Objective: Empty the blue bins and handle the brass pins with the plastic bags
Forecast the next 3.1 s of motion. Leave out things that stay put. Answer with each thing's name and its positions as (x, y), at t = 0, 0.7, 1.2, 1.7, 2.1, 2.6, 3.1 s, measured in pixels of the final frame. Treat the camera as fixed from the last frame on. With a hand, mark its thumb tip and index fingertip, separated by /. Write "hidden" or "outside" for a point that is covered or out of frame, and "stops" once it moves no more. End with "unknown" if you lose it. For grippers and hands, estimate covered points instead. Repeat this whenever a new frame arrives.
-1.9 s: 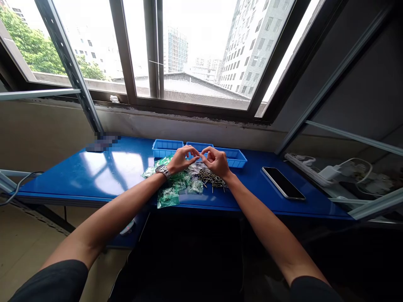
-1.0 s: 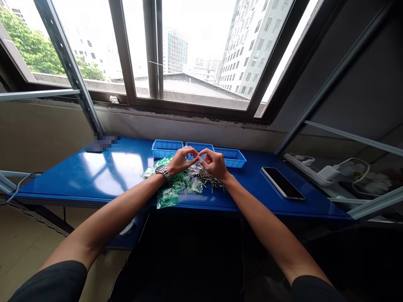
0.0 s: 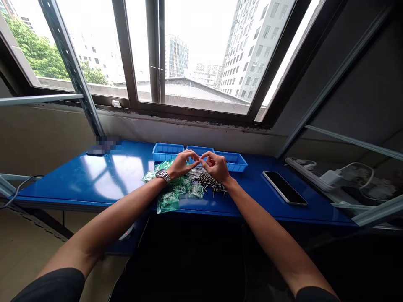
small brass pin: (200, 159) (222, 153) hidden hidden hidden hidden hidden
small brass pin: hidden hidden (229, 192) (229, 193) (209, 160) (199, 157) (198, 160)
left hand: (202, 162)/(199, 162) (198, 157)/(198, 159) (197, 159)/(198, 162) (198, 159)/(198, 162) (197, 154)/(198, 157) (198, 158)/(196, 159) (198, 159)/(196, 160)
right hand: (200, 160)/(201, 160) (221, 154)/(222, 156) (229, 183)/(231, 186) (232, 193)/(234, 195) (209, 163)/(211, 163) (200, 160)/(201, 159) (198, 162)/(200, 162)

